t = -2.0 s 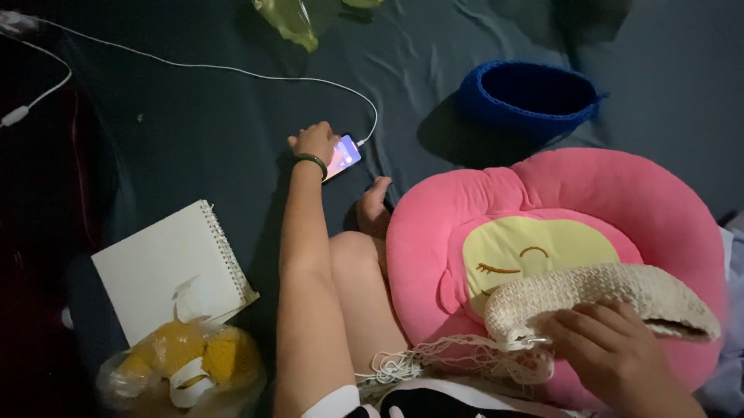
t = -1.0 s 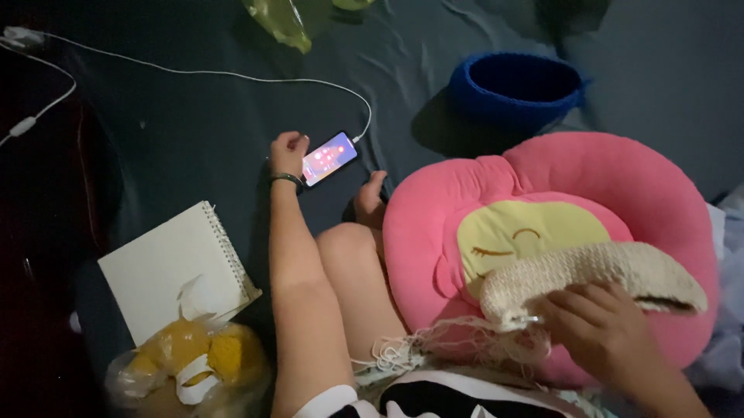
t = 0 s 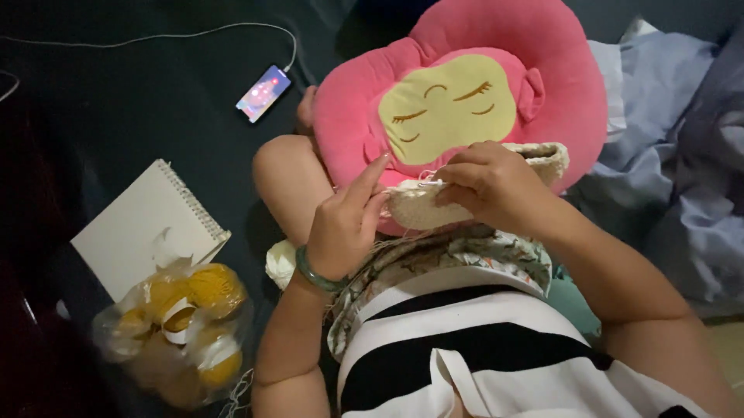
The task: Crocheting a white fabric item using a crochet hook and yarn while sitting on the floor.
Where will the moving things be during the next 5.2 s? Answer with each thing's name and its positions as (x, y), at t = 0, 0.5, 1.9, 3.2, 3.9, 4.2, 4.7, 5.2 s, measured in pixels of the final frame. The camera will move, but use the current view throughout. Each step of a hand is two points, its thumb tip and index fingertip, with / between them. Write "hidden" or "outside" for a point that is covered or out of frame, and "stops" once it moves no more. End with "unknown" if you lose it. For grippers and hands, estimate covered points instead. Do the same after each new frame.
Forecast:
white crocheted fabric piece: (471, 186) (470, 189) (480, 184) (481, 173) (447, 166) (445, 171) (452, 164) (449, 173)
crochet hook: (435, 183) (434, 187) (455, 202) (486, 219) (465, 202) (468, 204) (467, 217) (469, 199)
left hand: (386, 197)/(389, 155) (374, 204)/(391, 198) (434, 215)/(438, 178) (454, 226)/(472, 181) (440, 207)/(419, 146) (438, 218)/(424, 151) (447, 217)/(455, 194) (462, 219)/(451, 165)
right hand: (434, 195)/(438, 180) (437, 200)/(439, 183) (469, 211)/(473, 191) (512, 245)/(476, 210) (471, 213)/(468, 201) (486, 210)/(481, 206) (486, 227)/(472, 196) (482, 218)/(479, 189)

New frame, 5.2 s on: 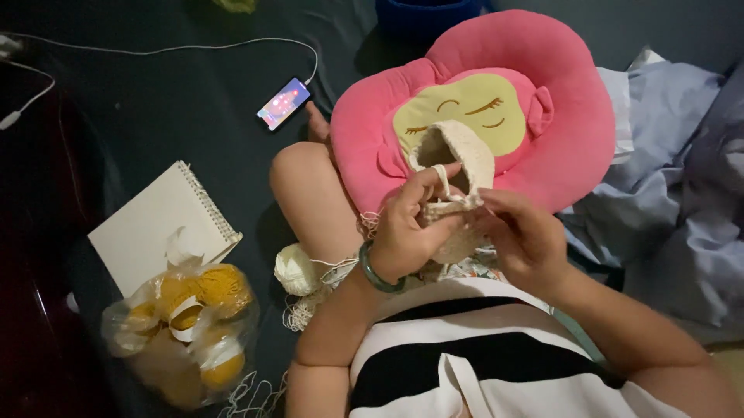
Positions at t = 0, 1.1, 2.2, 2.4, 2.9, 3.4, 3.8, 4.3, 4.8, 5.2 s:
white crocheted fabric piece: (455, 174) (455, 190) (448, 189) (446, 192) (448, 170) (432, 156) (421, 154) stops
crochet hook: (474, 201) (502, 241) (472, 226) (472, 223) (480, 225) (470, 208) (456, 199) stops
left hand: (468, 220)/(457, 166) (442, 253)/(469, 234) (457, 243)/(466, 205) (454, 248)/(468, 206) (455, 236)/(472, 201) (456, 210)/(473, 191) (445, 208)/(455, 181) (445, 210)/(455, 181) (446, 210)/(453, 180) (442, 210)/(448, 175)
right hand: (487, 220)/(484, 191) (540, 252)/(526, 240) (521, 228)/(489, 230) (520, 226)/(492, 227) (530, 252)/(486, 228) (502, 225)/(474, 209) (496, 218)/(462, 201) (494, 217)/(463, 202) (496, 219)/(464, 201) (508, 216)/(470, 197)

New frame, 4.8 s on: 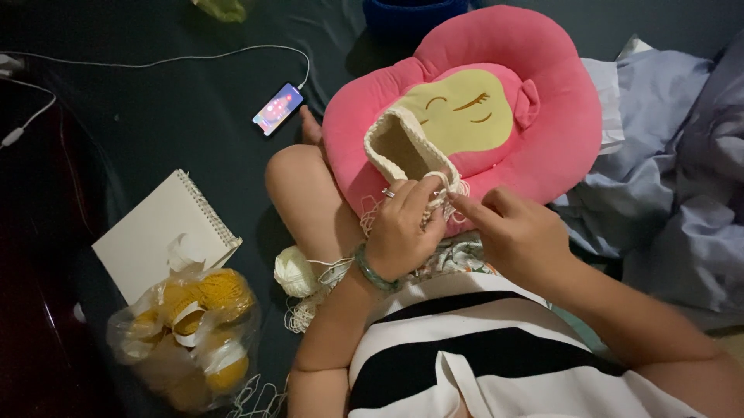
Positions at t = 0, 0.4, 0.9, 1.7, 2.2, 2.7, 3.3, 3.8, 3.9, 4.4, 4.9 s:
white crocheted fabric piece: (409, 154) (406, 152) (441, 171) (432, 182) (411, 188) (410, 183) (439, 177) (416, 193) (415, 192) (422, 176) (406, 164)
crochet hook: (448, 195) (451, 196) (448, 230) (404, 230) (383, 237) (393, 245) hidden hidden hidden hidden (364, 208)
left hand: (438, 209)/(444, 179) (434, 209)/(438, 174) (435, 243)/(447, 205) (386, 248)/(383, 206) (370, 236)/(343, 204) (374, 254)/(364, 235) (454, 165)/(437, 153) (442, 131)/(439, 131) (442, 131)/(441, 127) (451, 140)/(440, 129) (354, 222)/(344, 209)
right hand: (489, 216)/(455, 199) (500, 212)/(461, 196) (454, 237)/(444, 210) (421, 224)/(389, 206) (395, 218)/(383, 210) (391, 225)/(384, 208) (395, 235)/(398, 238) (394, 244)/(371, 230) (397, 243)/(373, 219) (396, 232)/(373, 208) (365, 229)/(344, 179)

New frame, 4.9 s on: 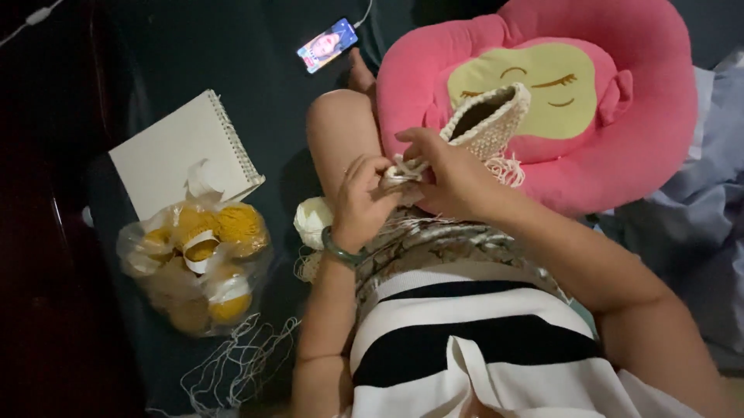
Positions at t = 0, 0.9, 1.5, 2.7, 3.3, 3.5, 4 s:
white crocheted fabric piece: (474, 134) (490, 143) (492, 142) (469, 148) stops
crochet hook: (416, 172) (436, 179) (437, 179) (434, 176) (435, 177) (436, 179) (437, 190)
left hand: (403, 184)/(396, 168) (432, 195)/(413, 184) (431, 195)/(413, 186) (438, 196)/(419, 167) (438, 196)/(415, 163) (439, 198)/(414, 165) (422, 180)/(439, 155)
right hand: (411, 195)/(403, 136) (434, 196)/(433, 133) (436, 193)/(432, 136) (444, 195)/(444, 178) (445, 196)/(445, 176) (445, 197)/(444, 176) (448, 208)/(444, 189)

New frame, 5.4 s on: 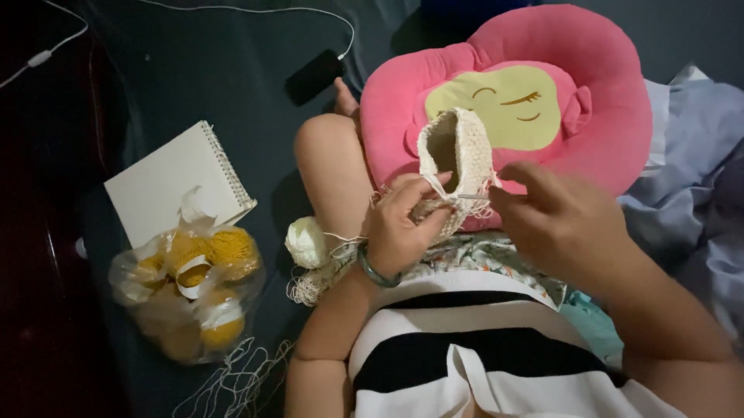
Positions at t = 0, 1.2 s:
crochet hook: (471, 197) (487, 211)
left hand: (446, 211)/(445, 178) (456, 221)/(462, 206)
right hand: (509, 204)/(496, 195) (522, 221)/(513, 211)

